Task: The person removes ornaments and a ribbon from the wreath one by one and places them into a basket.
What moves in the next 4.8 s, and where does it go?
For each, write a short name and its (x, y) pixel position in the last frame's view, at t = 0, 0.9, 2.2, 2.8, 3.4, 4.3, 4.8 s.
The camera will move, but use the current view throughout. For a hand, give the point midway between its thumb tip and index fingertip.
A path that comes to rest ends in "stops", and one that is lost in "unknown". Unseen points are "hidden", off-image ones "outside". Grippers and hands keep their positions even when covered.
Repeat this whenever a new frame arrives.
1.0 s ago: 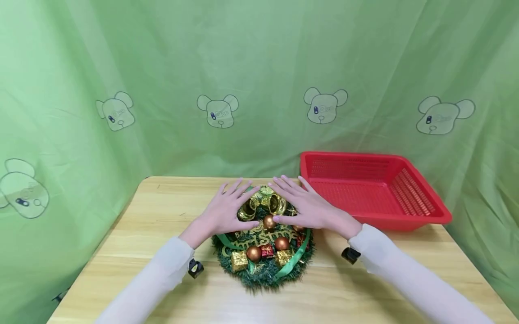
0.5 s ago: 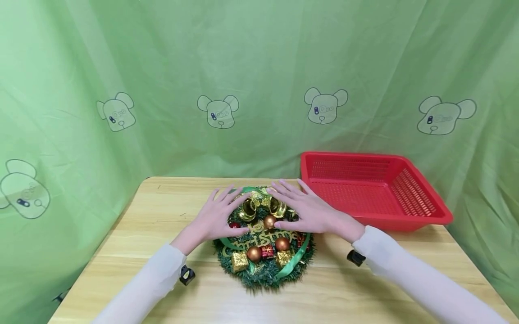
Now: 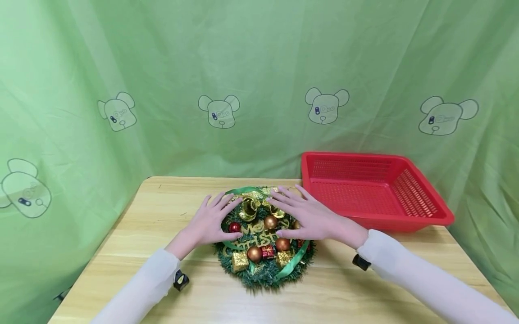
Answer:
right hand: (285, 215) (287, 230) (293, 244) (294, 243) (295, 243) (294, 238) (295, 237)

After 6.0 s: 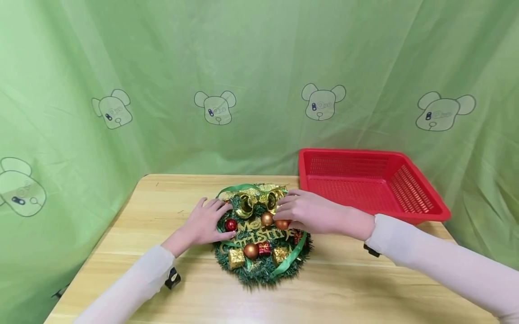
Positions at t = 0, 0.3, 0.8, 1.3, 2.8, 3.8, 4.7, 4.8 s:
copper ball ornament: (282, 222) (284, 215) (290, 205) (301, 195) (320, 164) (317, 172) (316, 182) (316, 183)
right hand: (294, 223) (296, 214) (301, 205) (311, 196) (332, 167) (328, 175) (328, 182) (327, 182)

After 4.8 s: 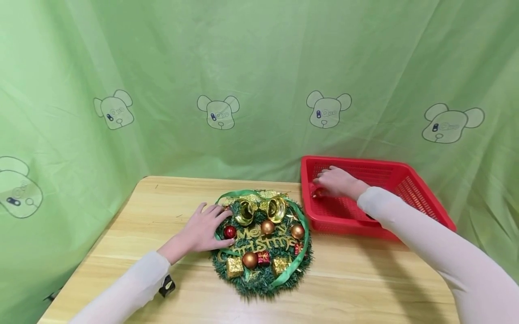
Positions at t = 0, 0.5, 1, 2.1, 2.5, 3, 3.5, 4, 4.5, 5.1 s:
golden-copper ball ornament: (298, 232) (298, 232) (298, 232) (298, 232) (298, 232) (297, 231) (297, 232) (296, 232) (294, 230) (288, 222)
right hand: (330, 190) (330, 185) (330, 180) (304, 212) (304, 227) (306, 230) (306, 232) (308, 233) (306, 232) (298, 223)

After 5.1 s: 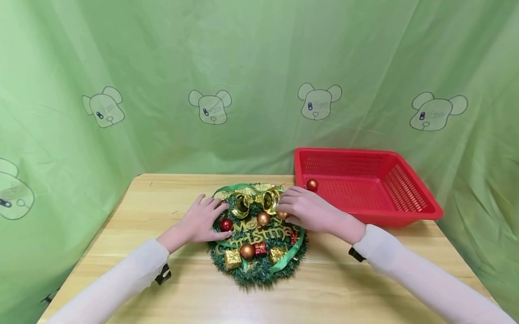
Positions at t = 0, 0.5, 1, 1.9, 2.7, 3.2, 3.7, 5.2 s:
golden-copper ball ornament: (283, 213) (283, 206) (291, 192) (312, 167) (330, 155) (328, 164) (329, 175) (329, 185)
right hand: (293, 214) (293, 209) (301, 195) (323, 170) (340, 159) (339, 167) (340, 178) (339, 186)

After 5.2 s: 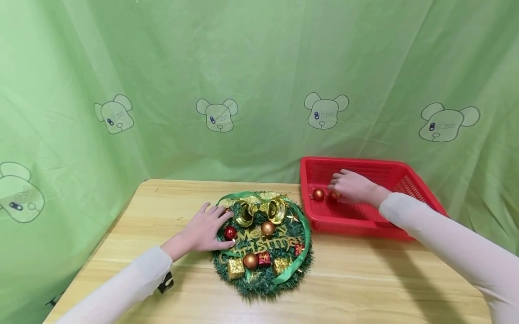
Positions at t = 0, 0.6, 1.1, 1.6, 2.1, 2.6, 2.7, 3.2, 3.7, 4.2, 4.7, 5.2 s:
right hand: (345, 195) (344, 192) (337, 185) (327, 184) (304, 195) (279, 221) (274, 227) (262, 251) (263, 260) (262, 263) (262, 263) (261, 253)

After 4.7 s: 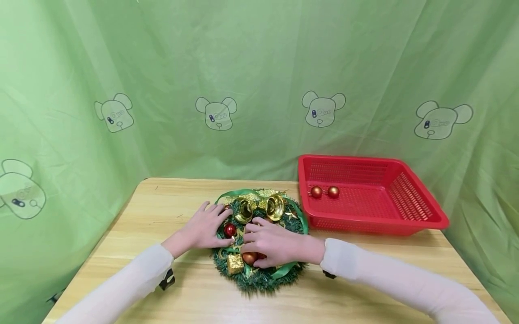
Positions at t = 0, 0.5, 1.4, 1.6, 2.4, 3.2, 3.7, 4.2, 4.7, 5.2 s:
copper ball ornament: (250, 257) (249, 249) (263, 221) (270, 215) (300, 181) (322, 164) (327, 166) (326, 172) (327, 178) (327, 180)
right hand: (261, 258) (261, 248) (274, 223) (280, 217) (311, 183) (333, 165) (337, 167) (336, 174) (337, 180) (337, 182)

